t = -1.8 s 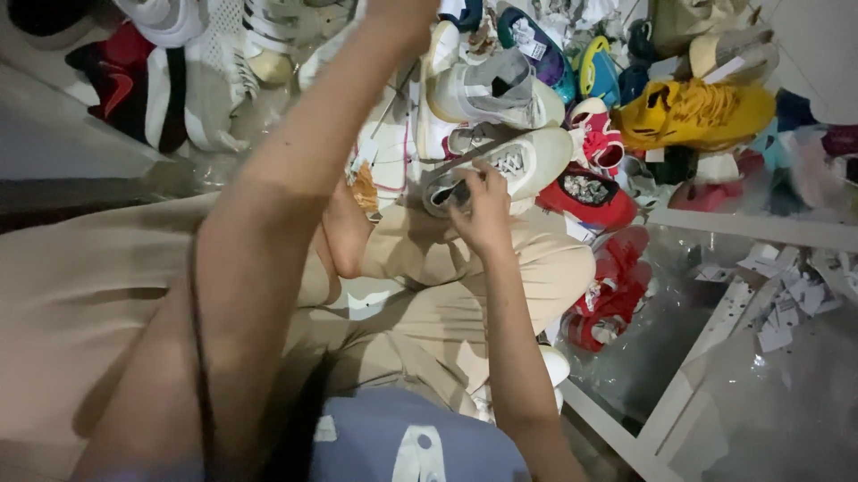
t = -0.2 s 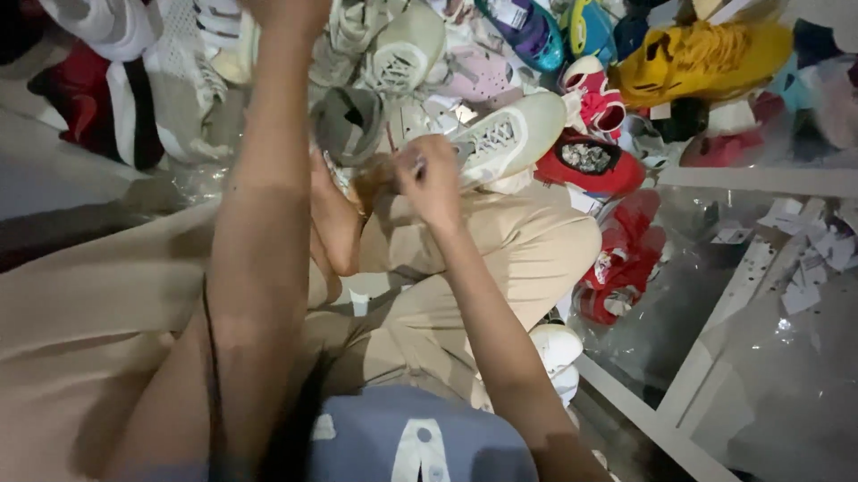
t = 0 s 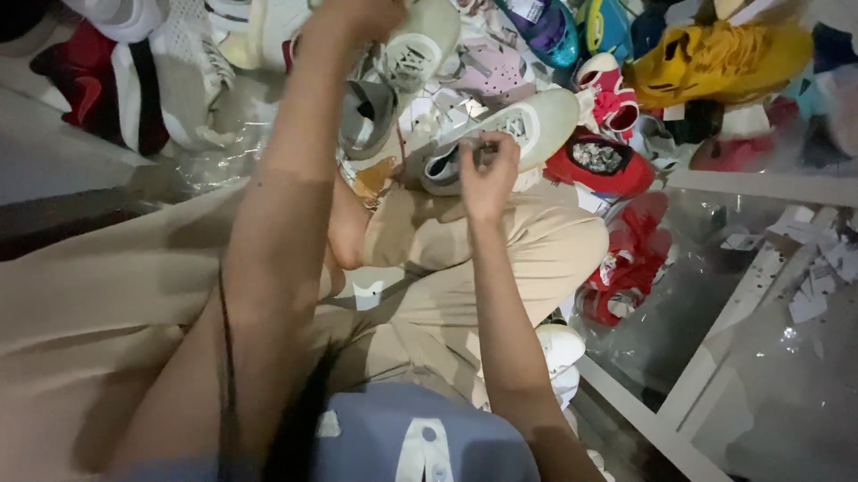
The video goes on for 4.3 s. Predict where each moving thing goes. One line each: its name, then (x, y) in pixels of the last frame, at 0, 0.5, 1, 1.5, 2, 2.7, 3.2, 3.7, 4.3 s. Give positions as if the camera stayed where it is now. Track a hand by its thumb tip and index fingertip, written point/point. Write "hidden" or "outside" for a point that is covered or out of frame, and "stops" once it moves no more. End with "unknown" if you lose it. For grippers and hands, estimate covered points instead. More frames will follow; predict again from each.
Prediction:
pale grey-green sneaker with grey sock collar: (501, 138) (507, 139) (539, 113) (507, 122) (495, 134) (464, 108) (482, 94) (467, 78) (471, 96)
crumpled white stuffing paper: hidden (558, 129) (558, 129) (558, 129) (558, 129) (558, 129) (558, 129) (546, 118) (573, 161)
left hand: (419, 45)/(402, 30) (447, 170)/(444, 153) (499, 129)/(494, 134) (461, 128)/(453, 134) (435, 79)/(429, 79) (420, 175)/(425, 134) (454, 101)/(463, 101) (461, 109)/(465, 111) (488, 178)/(480, 129)
right hand: (463, 144)/(480, 140) (458, 164)/(489, 151) (508, 138)/(534, 127) (498, 157)/(507, 141) (494, 189)/(494, 169) (432, 172)/(452, 149) (494, 155)/(496, 132) (487, 160)/(534, 123) (548, 181)/(568, 162)

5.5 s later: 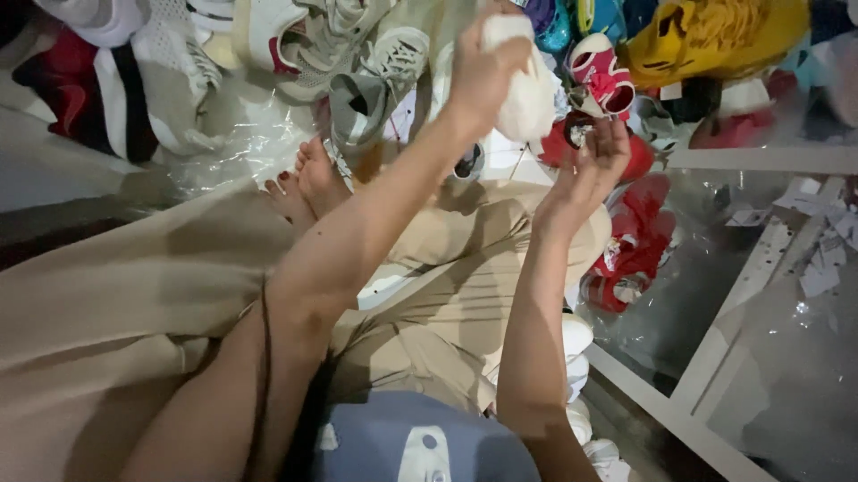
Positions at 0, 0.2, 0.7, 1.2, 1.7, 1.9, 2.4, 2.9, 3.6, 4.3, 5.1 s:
crumpled white stuffing paper: (520, 80) (530, 93) (591, 161) (537, 165) (471, 180) (474, 174) (482, 166) (457, 208) (470, 168) (464, 171) (458, 164)
left hand: (528, 52)/(504, 11) (562, 81)/(548, 32) (569, 85)/(548, 39) (451, 128)/(452, 132) (454, 134)/(453, 141) (467, 145)/(463, 142) (469, 142)/(467, 148) (461, 137)/(447, 129) (440, 143)/(435, 157) (448, 140)/(446, 134) (429, 151)/(422, 163)
right hand: (583, 146)/(619, 122) (570, 159)/(607, 94) (581, 172)/(601, 143) (508, 173)/(539, 159) (465, 167)/(469, 163) (465, 162)/(474, 155) (479, 154)/(501, 152) (445, 222)/(444, 197) (473, 182)/(477, 152) (465, 177)/(464, 166) (441, 176)/(460, 145)

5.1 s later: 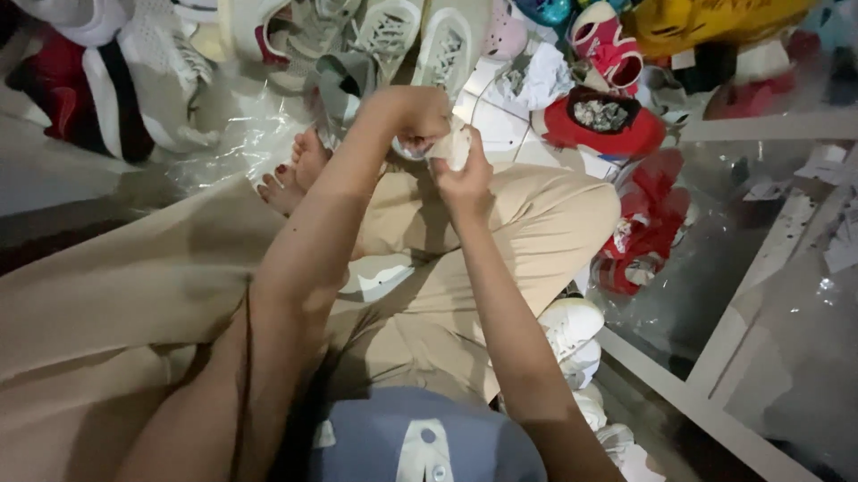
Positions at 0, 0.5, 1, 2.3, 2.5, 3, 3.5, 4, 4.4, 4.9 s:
pale grey-green sneaker with grey sock collar: (442, 70) (445, 67) (442, 65) (494, 93) (492, 95) (493, 83) (495, 88) stops
crumpled white stuffing paper: (452, 147) (446, 157) (440, 160) (506, 158) (497, 163) (490, 156) (507, 138) (508, 143) (495, 151) (494, 158)
left hand: (426, 137)/(419, 150) (458, 138)/(436, 142) (432, 115)/(443, 123) (490, 153)/(486, 150) (475, 167)/(464, 156) (467, 137)/(457, 146) (467, 138)/(469, 138) (471, 143)/(463, 164) (469, 146)/(465, 162) (475, 157)/(466, 171)
right hand: (441, 163)/(460, 131) (441, 173)/(462, 133) (422, 163)/(440, 139) (492, 162)/(509, 146) (485, 155)/(511, 140) (481, 162)/(503, 135) (505, 138)/(520, 132) (501, 141)/(517, 137) (476, 165)/(503, 144) (486, 169)/(497, 148)

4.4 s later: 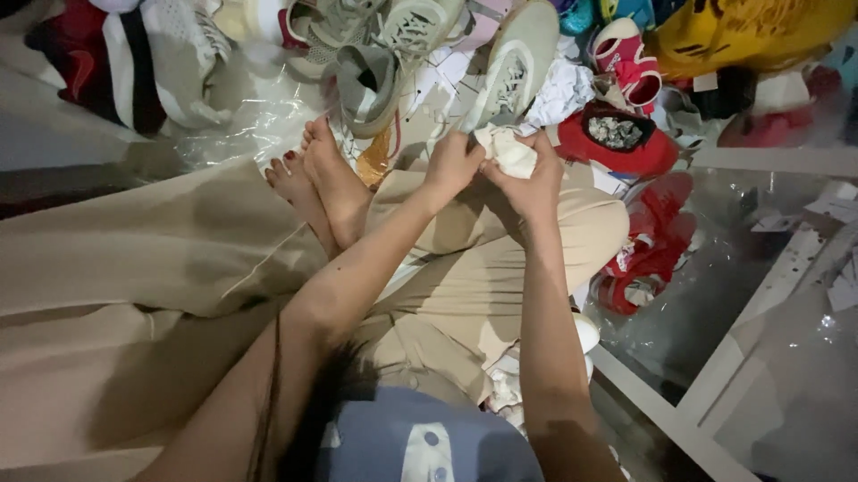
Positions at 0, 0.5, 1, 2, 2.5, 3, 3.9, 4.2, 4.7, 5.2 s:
pale grey-green sneaker with grey sock collar: (508, 91) (511, 92) (508, 94) (509, 88) (488, 117) (475, 120) (508, 75) (499, 84) (494, 88) (468, 80)
crumpled white stuffing paper: (507, 151) (505, 158) (501, 155) (490, 137) hidden hidden hidden hidden hidden hidden
left hand: (481, 145)/(475, 160) (486, 156)/(475, 170) (479, 148)/(469, 162) (476, 128)/(466, 146) (492, 108)/(486, 106) (485, 107)/(462, 113) (460, 138)/(462, 138) (455, 129)/(451, 136) (429, 113)/(426, 124) (416, 127)/(410, 134)
right hand: (486, 164)/(515, 145) (496, 170)/(508, 149) (494, 168)/(510, 140) (494, 140)/(505, 117) (483, 126)/(497, 84) (524, 124)/(535, 114) (493, 122)/(494, 107) (491, 127)/(492, 105) (458, 121)/(466, 104) (451, 98)/(478, 66)

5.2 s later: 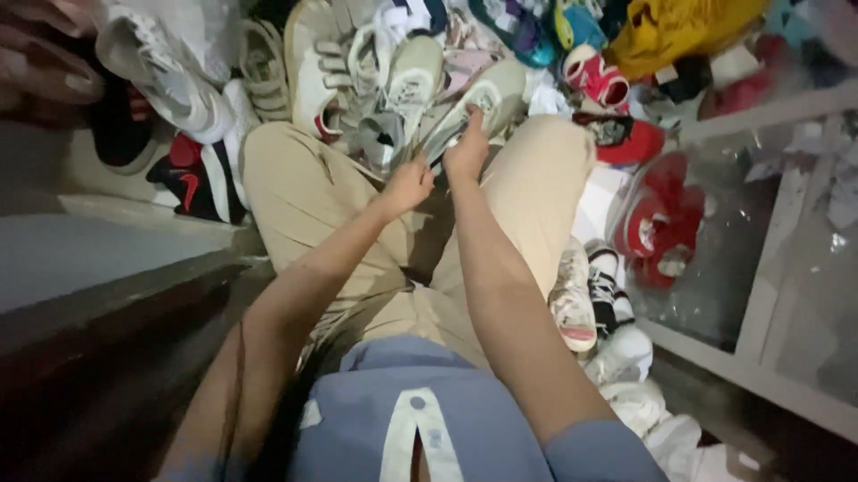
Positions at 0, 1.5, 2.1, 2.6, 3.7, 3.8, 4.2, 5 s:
pale grey-green sneaker with grey sock collar: (469, 115) (456, 129) (457, 138) (474, 149) (456, 155) (457, 156) (450, 156) (450, 152)
left hand: (434, 166)/(430, 173) (440, 178)/(439, 171) (443, 191)/(436, 196) (474, 177)/(466, 189) (455, 214)/(452, 202) (452, 224)/(460, 202) (447, 222)/(453, 209) (439, 234)/(454, 218)
right hand: (459, 134)/(476, 102) (469, 177)/(466, 154) (440, 212)/(459, 174) (472, 180)/(465, 189) (457, 183)/(453, 187) (468, 188)/(472, 180) (460, 205)/(444, 149) (450, 180)/(446, 132)

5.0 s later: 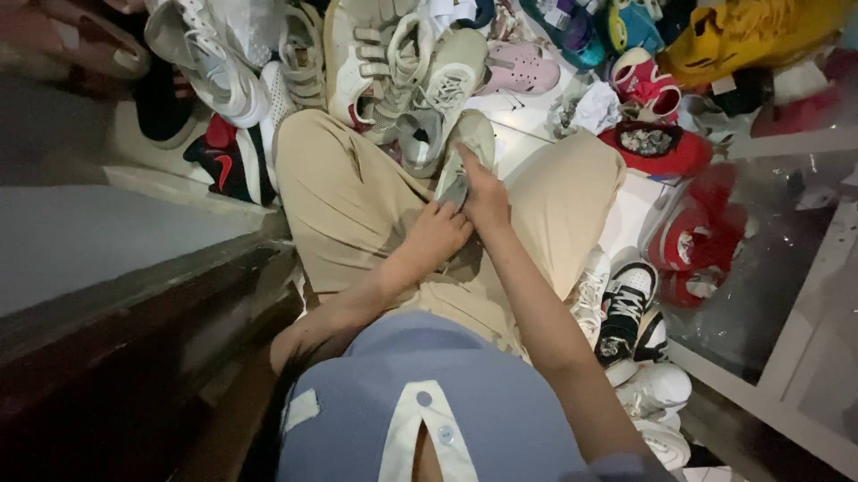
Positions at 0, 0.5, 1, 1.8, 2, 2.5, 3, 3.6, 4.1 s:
pale grey-green sneaker with grey sock collar: (464, 163) (464, 163) (473, 158) (479, 160) (492, 154) (457, 165) (453, 169) (462, 214) (449, 212)
left hand: (446, 243)/(462, 229) (462, 231)/(464, 224) (476, 189)/(468, 172) (474, 219)/(477, 218) (474, 218)/(467, 216) (444, 180)/(443, 156) (437, 175)/(435, 162) (455, 201)/(468, 223) (440, 197)/(455, 218)
right hand: (461, 193)/(460, 145) (469, 171)/(465, 156) (487, 196)/(488, 191) (495, 186)/(471, 188) (475, 195)/(475, 199) (466, 218)/(482, 222) (489, 220)/(469, 206) (513, 157)/(504, 169) (475, 151)/(472, 178)

